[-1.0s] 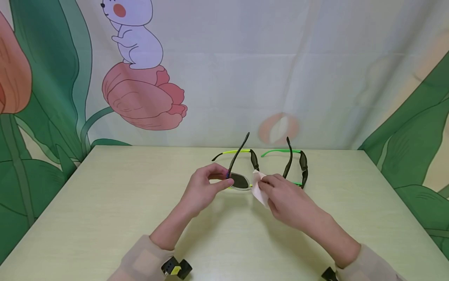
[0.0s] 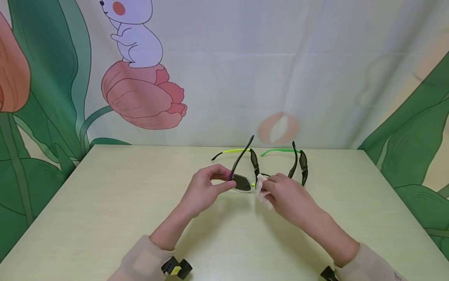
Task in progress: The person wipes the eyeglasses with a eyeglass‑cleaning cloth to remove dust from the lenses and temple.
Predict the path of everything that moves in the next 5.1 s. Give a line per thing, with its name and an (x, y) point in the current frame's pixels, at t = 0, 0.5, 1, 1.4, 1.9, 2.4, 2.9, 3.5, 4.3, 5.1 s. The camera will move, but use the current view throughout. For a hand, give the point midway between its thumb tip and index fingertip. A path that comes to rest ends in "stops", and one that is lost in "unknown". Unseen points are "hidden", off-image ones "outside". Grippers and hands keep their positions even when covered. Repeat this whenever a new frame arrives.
clear-framed sunglasses with black temples: (257, 187) (257, 188) (257, 189) (257, 189) (257, 188) (257, 189) (255, 190) (254, 191) (252, 191) (249, 193)
right hand: (257, 189) (256, 189) (256, 192) (255, 190) (256, 190) (256, 191) (257, 190) (258, 193) (261, 189) (266, 190)

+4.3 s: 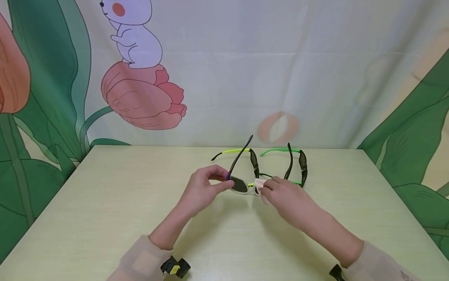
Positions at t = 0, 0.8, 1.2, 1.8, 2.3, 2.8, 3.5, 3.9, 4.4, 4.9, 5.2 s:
clear-framed sunglasses with black temples: (252, 190) (249, 192) (247, 196) (243, 195) (239, 190) (237, 181) (235, 178) (234, 176) (234, 175) (232, 175) (230, 174)
pale pink cleaning cloth: (261, 188) (264, 192) (265, 196) (262, 202) (257, 203) (253, 202) (247, 203) (245, 201) (244, 200) (251, 200) (258, 197)
left hand: (226, 177) (222, 179) (220, 180) (220, 172) (222, 162) (227, 166) (231, 167) (231, 165) (231, 164) stops
right hand: (260, 189) (266, 190) (266, 191) (262, 196) (256, 196) (252, 193) (244, 195) (242, 195) (240, 198) (248, 197) (254, 195)

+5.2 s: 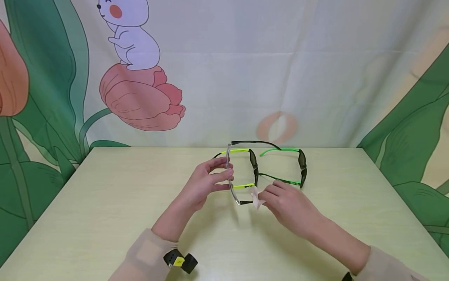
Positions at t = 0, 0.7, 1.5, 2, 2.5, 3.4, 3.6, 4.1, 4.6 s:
pale pink cleaning cloth: (257, 197) (271, 191) (256, 199) (245, 203) (248, 203) (261, 200) (258, 201) (250, 200) (247, 201)
right hand: (253, 195) (264, 188) (251, 194) (241, 198) (245, 200) (254, 193) (251, 194) (243, 195) (239, 198)

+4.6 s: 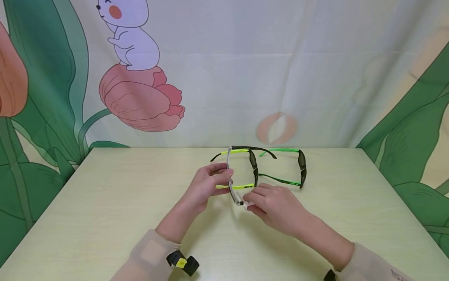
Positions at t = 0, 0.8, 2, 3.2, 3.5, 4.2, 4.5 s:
clear-framed sunglasses with black temples: (229, 176) (223, 175) (225, 180) (236, 190) stops
pale pink cleaning cloth: (246, 201) (263, 199) (288, 170) (277, 178) stops
left hand: (226, 165) (220, 164) (224, 168) (234, 176) stops
right hand: (239, 198) (256, 194) (277, 167) (265, 167) (265, 171) stops

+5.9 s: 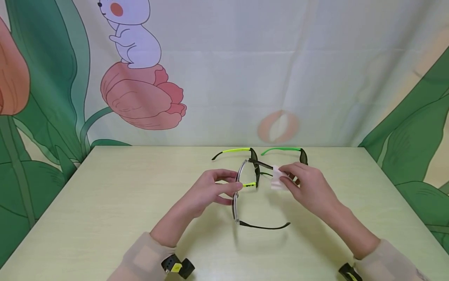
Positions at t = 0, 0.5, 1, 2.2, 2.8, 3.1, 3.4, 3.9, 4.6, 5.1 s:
clear-framed sunglasses with black temples: (236, 188) (239, 191) (243, 197) (216, 180) (193, 174) (187, 173) (184, 174) (180, 173) (180, 169) (180, 169)
pale pink cleaning cloth: (279, 179) (275, 177) (266, 176) (282, 181) (284, 182) (285, 183) (286, 183) (286, 185) stops
left hand: (235, 177) (237, 180) (242, 184) (215, 168) (194, 165) (189, 166) (186, 168) (181, 165) (180, 161) (182, 160)
right hand: (268, 172) (264, 172) (258, 172) (273, 172) (275, 175) (276, 175) (276, 175) (276, 176) stops

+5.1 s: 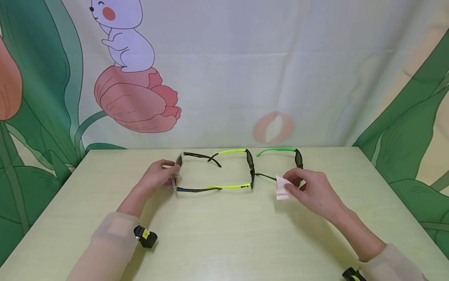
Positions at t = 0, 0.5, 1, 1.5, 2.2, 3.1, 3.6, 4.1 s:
sunglasses with neon yellow temples: (252, 167) (252, 167) (252, 167) (252, 167) (252, 167) (253, 167) (256, 167) (260, 163)
left hand: (177, 162) (178, 160) (187, 156) (216, 170) (235, 180) (244, 181) (245, 176) (244, 174)

